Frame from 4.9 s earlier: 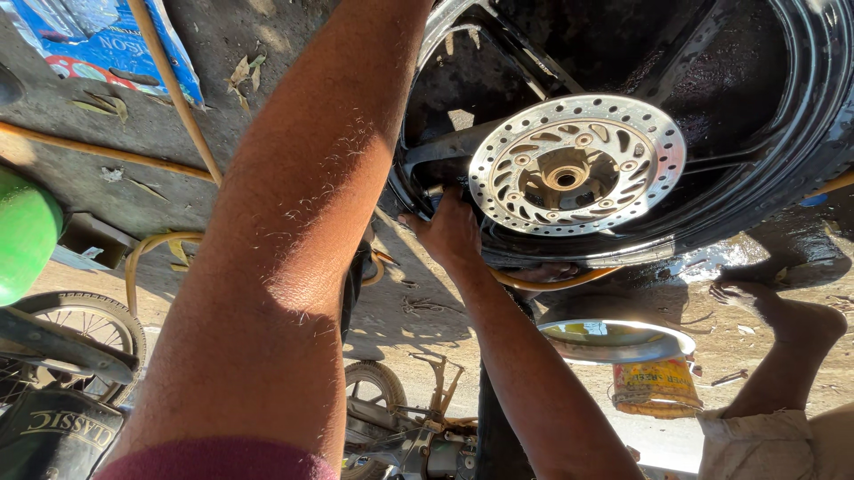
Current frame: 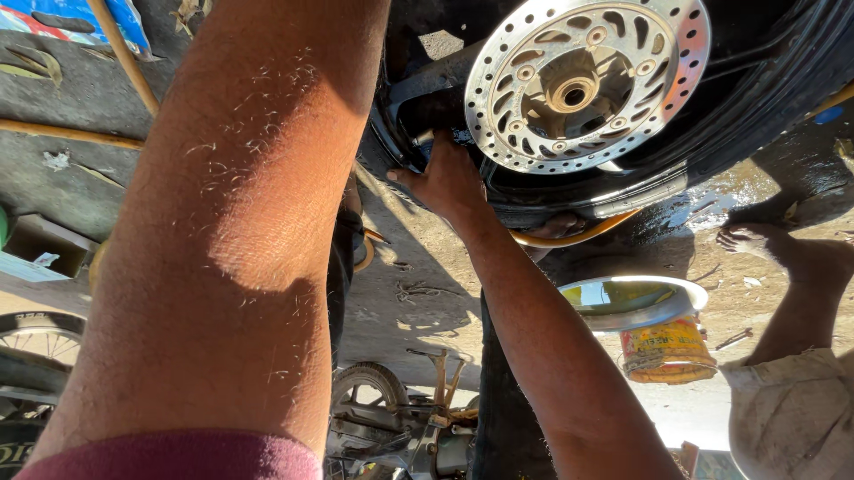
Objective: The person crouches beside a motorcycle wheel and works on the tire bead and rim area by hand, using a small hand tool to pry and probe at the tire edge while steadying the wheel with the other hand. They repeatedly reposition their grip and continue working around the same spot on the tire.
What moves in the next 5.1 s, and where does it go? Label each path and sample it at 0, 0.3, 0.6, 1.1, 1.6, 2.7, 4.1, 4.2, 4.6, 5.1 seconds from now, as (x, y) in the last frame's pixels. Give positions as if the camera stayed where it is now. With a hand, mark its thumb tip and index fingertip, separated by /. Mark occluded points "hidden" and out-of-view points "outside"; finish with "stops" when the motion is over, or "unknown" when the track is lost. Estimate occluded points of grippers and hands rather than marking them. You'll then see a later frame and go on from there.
black motorcycle wheel with brake disc: (582, 77) (574, 79) (575, 74) (579, 64) (579, 70) (587, 60) (582, 68) stops
orange air hose with blue nozzle: (571, 240) (551, 245) (566, 244) (559, 245) stops
right hand: (395, 173)/(433, 134) (424, 175)/(446, 161) (466, 163)/(480, 153) (445, 166)/(460, 160) (454, 140)/(465, 135) (383, 177)/(445, 133) stops

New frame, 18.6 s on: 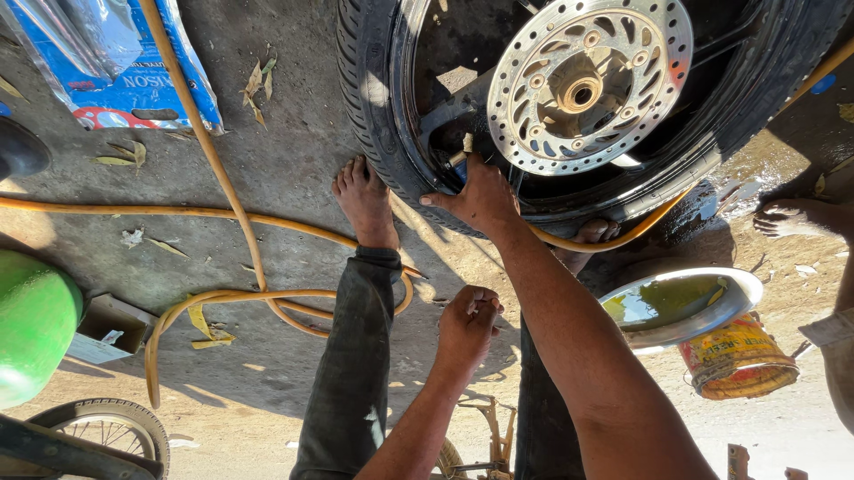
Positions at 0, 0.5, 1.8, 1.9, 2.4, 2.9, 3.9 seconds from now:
orange air hose with blue nozzle: (594, 247) (594, 246) (595, 248) (595, 248) (554, 271) (506, 265) (506, 265)
small metal valve tool: (474, 307) (473, 306) (474, 308) (473, 305) (456, 301) (465, 295) (462, 287)
left hand: (491, 302)/(497, 300) (491, 301)/(496, 300) (490, 305)/(496, 300) (490, 301)/(495, 297) (475, 291)/(477, 292) (481, 288)/(486, 286) (479, 286)/(483, 285)
right hand: (422, 204)/(467, 164) (423, 202)/(468, 161) (423, 204)/(467, 160) (422, 202)/(468, 156) (443, 218)/(450, 218) (460, 170)/(450, 152) (418, 212)/(462, 154)

